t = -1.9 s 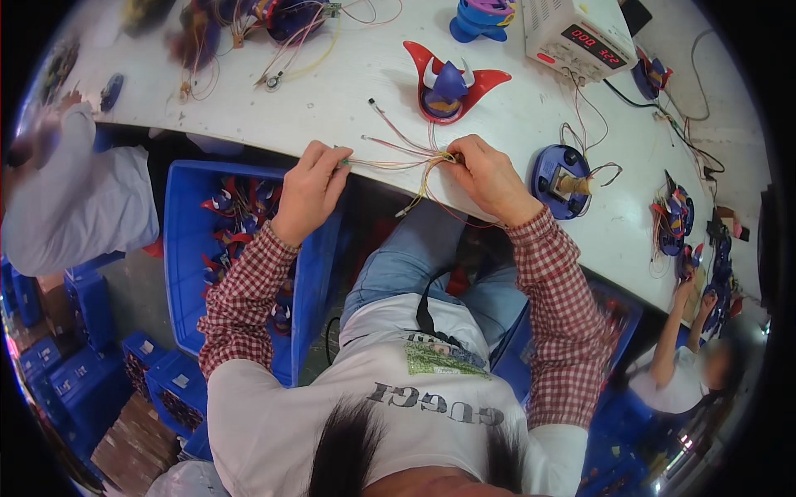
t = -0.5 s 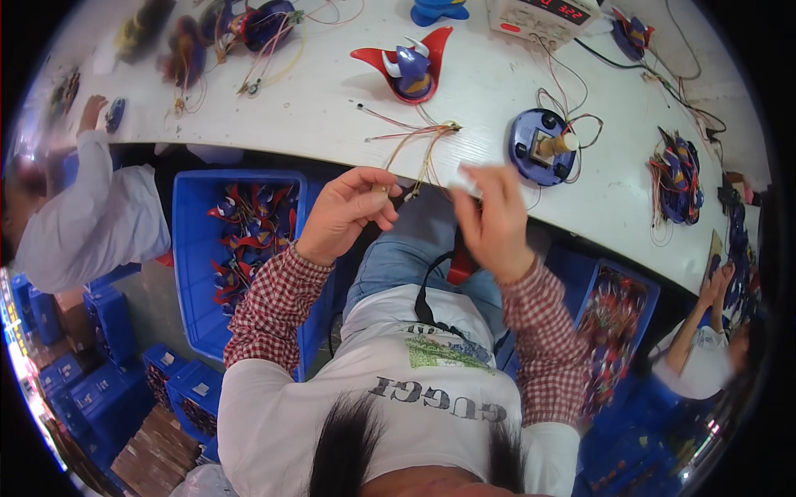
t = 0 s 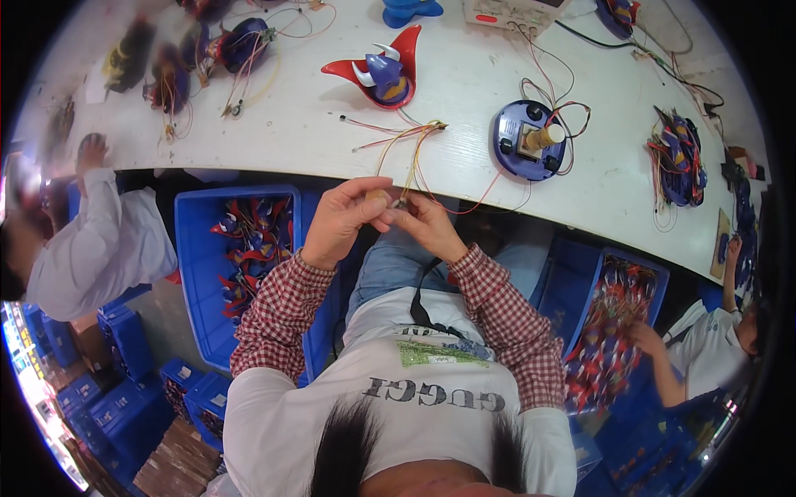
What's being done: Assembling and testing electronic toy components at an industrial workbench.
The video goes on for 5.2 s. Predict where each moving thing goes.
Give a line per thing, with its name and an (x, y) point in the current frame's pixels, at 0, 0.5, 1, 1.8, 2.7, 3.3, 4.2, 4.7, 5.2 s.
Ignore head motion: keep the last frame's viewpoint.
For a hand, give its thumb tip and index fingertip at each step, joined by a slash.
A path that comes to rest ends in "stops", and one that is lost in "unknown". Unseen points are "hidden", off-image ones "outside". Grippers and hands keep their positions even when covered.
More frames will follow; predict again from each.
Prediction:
wire harness with small circuit boards: (414, 139) (418, 139) (426, 139) (421, 170) (422, 142) (421, 142) (425, 133) (432, 128) (444, 121)
left hand: (383, 201)/(387, 187) (389, 203)/(391, 184) (438, 156)/(423, 113) (439, 125)/(433, 121) (367, 203)/(363, 186) (386, 203)/(388, 204) (404, 199)/(409, 198) (417, 196)/(420, 187) unknown
right hand: (391, 217)/(391, 201) (399, 226)/(408, 232) (401, 227)/(410, 230) (402, 227)/(415, 233) (413, 225)/(419, 231) (431, 217)/(438, 214) (461, 181)/(470, 177) (470, 187)/(485, 158) (476, 210)/(484, 187)

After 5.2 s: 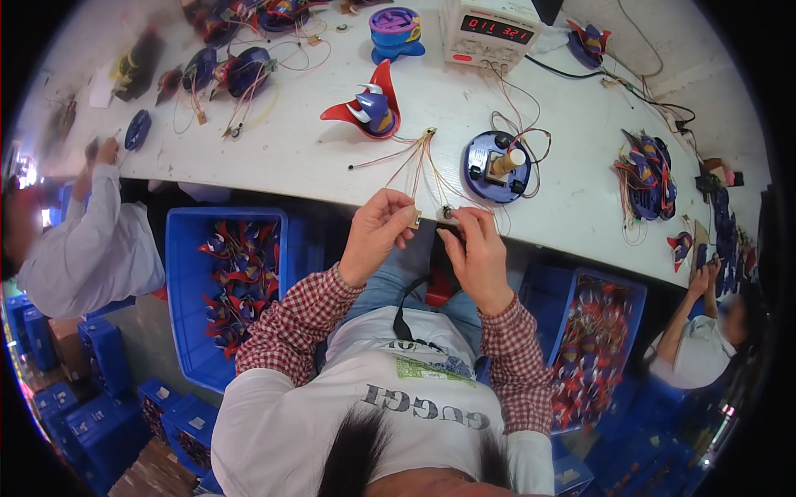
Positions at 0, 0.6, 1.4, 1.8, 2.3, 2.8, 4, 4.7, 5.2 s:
purple toy head with red collar: (374, 111) (374, 111) (374, 111) (374, 111) (374, 111) (380, 101) (222, 145) (174, 110) (197, 94)
wire harness with small circuit boards: (419, 150) (419, 149) (405, 172) (405, 172) (405, 172) (401, 174) hidden hidden hidden
round blue toy base: (498, 166) (498, 166) (498, 166) (498, 166) (498, 166) (498, 166) (253, 154) (176, 122) (195, 108)
tan battery test plug with leads: (506, 163) (506, 163) (504, 162) (526, 182) (583, 199) stops
right hand: (449, 232)/(456, 210) (421, 230)/(422, 220) (491, 165)/(506, 152) (521, 182)/(532, 171) (588, 192)/(591, 189) (415, 159)/(430, 146) (393, 167)/(394, 140) (570, 241)/(574, 227) (644, 215)/(640, 226)

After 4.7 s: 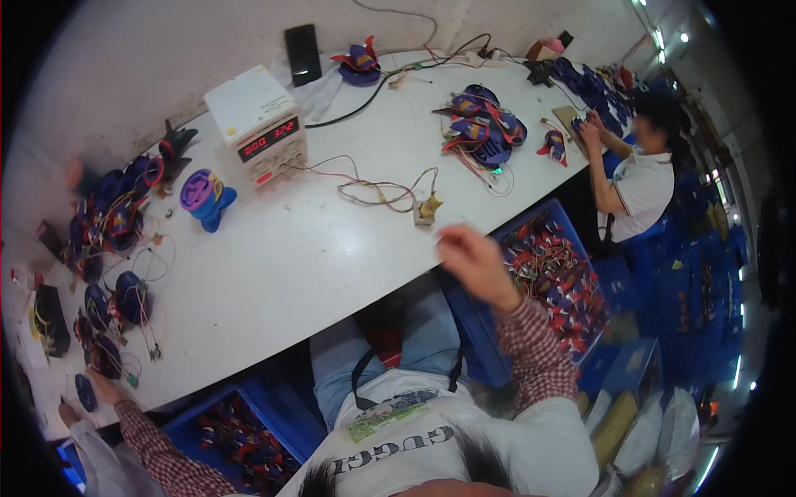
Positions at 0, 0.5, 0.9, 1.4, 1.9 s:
purple toy head with red collar: (470, 129) (470, 129) (460, 143) (469, 85) (477, 13)
round blue toy base: (489, 149) (489, 149) (488, 152) (531, 159) (595, 179)
left hand: (85, 372)/(95, 370) (388, 192)/(393, 164) (453, 160)/(464, 128) (466, 105)/(466, 71) (467, 55)/outside
right hand: (443, 252)/(439, 239) (502, 155)/(507, 165) (495, 161)/(497, 171) (535, 171)/(533, 174) (594, 190)/(589, 192)

